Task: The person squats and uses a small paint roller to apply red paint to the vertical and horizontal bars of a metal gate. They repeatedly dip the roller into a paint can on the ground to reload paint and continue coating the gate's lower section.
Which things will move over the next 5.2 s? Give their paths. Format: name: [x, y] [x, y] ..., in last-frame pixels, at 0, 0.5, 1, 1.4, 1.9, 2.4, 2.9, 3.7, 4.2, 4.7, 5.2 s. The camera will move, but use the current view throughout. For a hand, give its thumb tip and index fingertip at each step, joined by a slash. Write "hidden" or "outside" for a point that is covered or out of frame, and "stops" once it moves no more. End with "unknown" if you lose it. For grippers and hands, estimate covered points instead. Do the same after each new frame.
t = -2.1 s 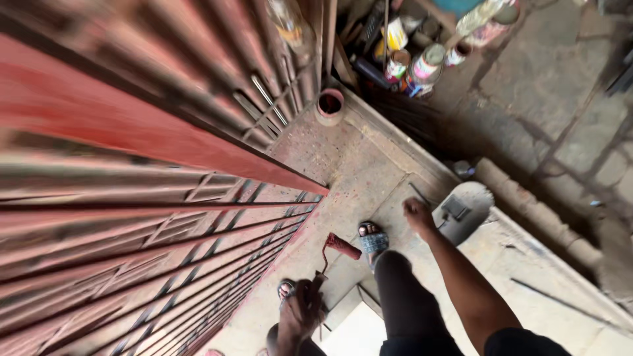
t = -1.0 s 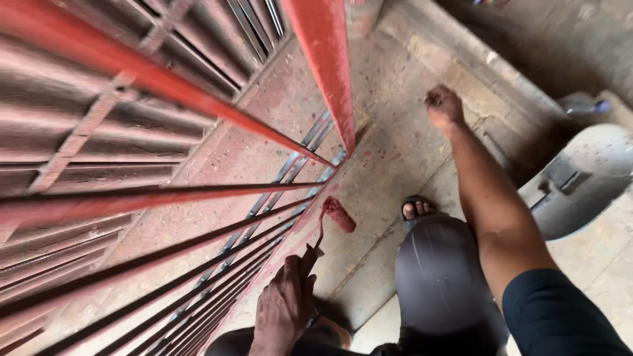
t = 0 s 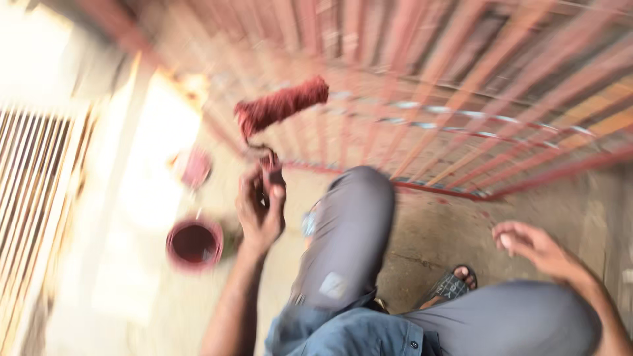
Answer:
small red paint roller: [259, 141] [168, 258] [196, 255] [198, 252] [195, 254] hidden hidden [195, 250] [187, 260] [200, 257] [202, 261]
left hand: [281, 184]/[268, 167] [162, 284]/[149, 281] [196, 267]/[190, 273] [196, 238]/[184, 253] [191, 252]/[189, 257] [196, 250]/[195, 253] [195, 249]/[191, 253] [191, 244]/[187, 252] [181, 267]/[183, 268] [196, 265]/[198, 262] [196, 266]/[195, 265]
right hand: [500, 238]/[491, 231] [495, 226]/[486, 217] [502, 229]/[494, 221] unknown

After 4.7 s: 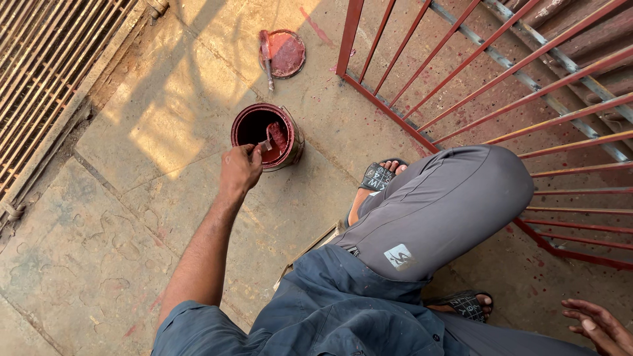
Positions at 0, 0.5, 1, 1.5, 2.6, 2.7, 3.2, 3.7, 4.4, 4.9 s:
small red paint roller: [267, 142] [266, 146] [263, 147] [252, 151] [242, 160] [251, 165] [265, 157] [252, 143] [260, 146] [250, 155]
left hand: [261, 148]/[261, 146] [260, 149]/[257, 147] [256, 148]/[251, 146] [241, 177]/[235, 161] [227, 185]/[222, 170] [234, 189]/[230, 175] [249, 178]/[246, 165] [239, 175]/[235, 159] [240, 168]/[242, 160] [222, 172]/[228, 171]

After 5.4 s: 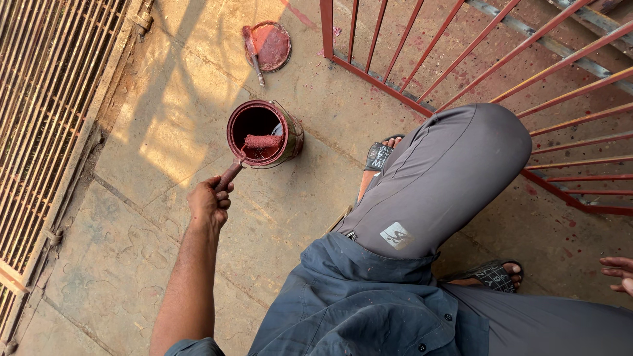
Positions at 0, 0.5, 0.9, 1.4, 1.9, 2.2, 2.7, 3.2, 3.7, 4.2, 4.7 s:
small red paint roller: [244, 156] [254, 157] [253, 158] [249, 157] [262, 155] [265, 144] [304, 116] [375, 47] [404, 54] [410, 51] outside
left hand: [215, 176]/[224, 171] [230, 183]/[243, 175] [227, 181]/[244, 177] [216, 180]/[238, 175] [235, 181]/[254, 174] [240, 179]/[257, 168] [279, 154]/[299, 137] [376, 107]/[374, 81] [409, 105]/[400, 81] [423, 93]/[415, 71] [452, 14]/outside
right hand: [593, 258]/[586, 238] [580, 264]/[576, 237] [584, 255]/[570, 234] [575, 261]/[566, 240] [576, 267]/[569, 241] [585, 261]/[579, 242] [603, 272]/[597, 255] [612, 296]/[598, 273] [606, 295]/[593, 268] [591, 287]/[581, 260] [584, 271]/[575, 252]

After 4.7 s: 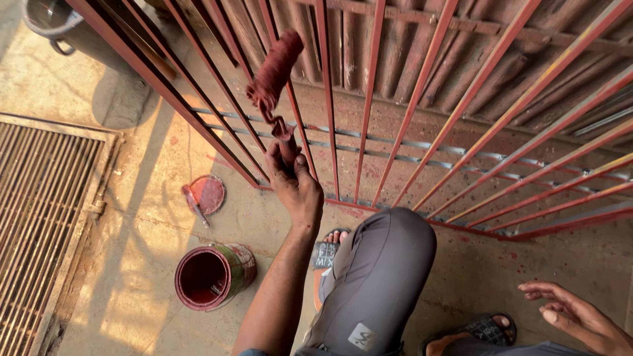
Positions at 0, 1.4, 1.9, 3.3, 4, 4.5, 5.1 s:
small red paint roller: [274, 113] [291, 159] [281, 168] [292, 183] [303, 176] [297, 186] [288, 171]
left hand: [297, 156]/[282, 141] [298, 183]/[288, 165] [291, 200]/[293, 188] [300, 211]/[291, 196] [308, 200]/[294, 186] [305, 209]/[295, 196] [249, 183]/[252, 180]
right hand: [537, 305]/[524, 286] [541, 303]/[527, 285] [545, 308]/[529, 284] stops

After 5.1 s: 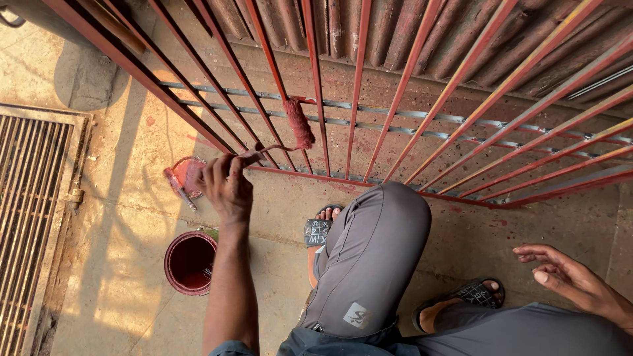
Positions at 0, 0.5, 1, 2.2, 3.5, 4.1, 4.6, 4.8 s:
small red paint roller: [276, 146] [278, 141] [287, 144] [314, 146] [346, 147] [346, 156] [373, 152] [365, 153]
left hand: [235, 161]/[238, 157] [243, 159]/[247, 155] [247, 164]/[253, 165] [271, 161]/[277, 160] [302, 167]/[309, 161] [303, 171]/[313, 169] [324, 171]/[335, 164] [321, 173]/[334, 166]
right hand: [537, 273]/[521, 249] [535, 272]/[520, 249] [536, 274]/[519, 250] [531, 274]/[517, 251] [533, 279]/[519, 255] [532, 279]/[519, 257] [540, 289]/[524, 263] [543, 293]/[527, 267]

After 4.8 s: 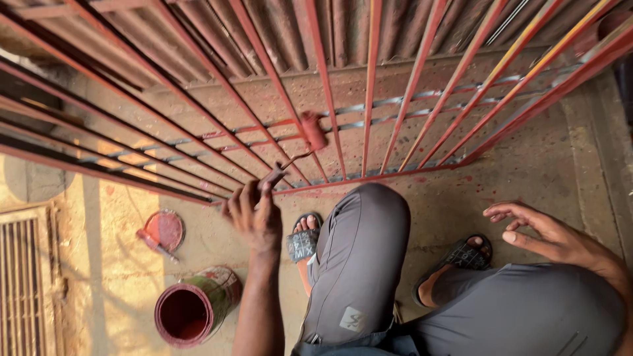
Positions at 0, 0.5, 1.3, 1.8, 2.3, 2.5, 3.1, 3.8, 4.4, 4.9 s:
small red paint roller: [294, 158] [290, 163] [312, 165] [327, 152] [333, 149] [325, 153] [326, 150] [348, 146] [353, 151] [364, 147]
left hand: [260, 190]/[265, 180] [256, 192]/[261, 185] [276, 190]/[280, 184] [287, 182]/[291, 175] [293, 179]/[297, 172] [286, 178]/[294, 173] [294, 181]/[294, 176] [315, 177]/[319, 169] [325, 177]/[329, 170] [335, 177]/[338, 169]

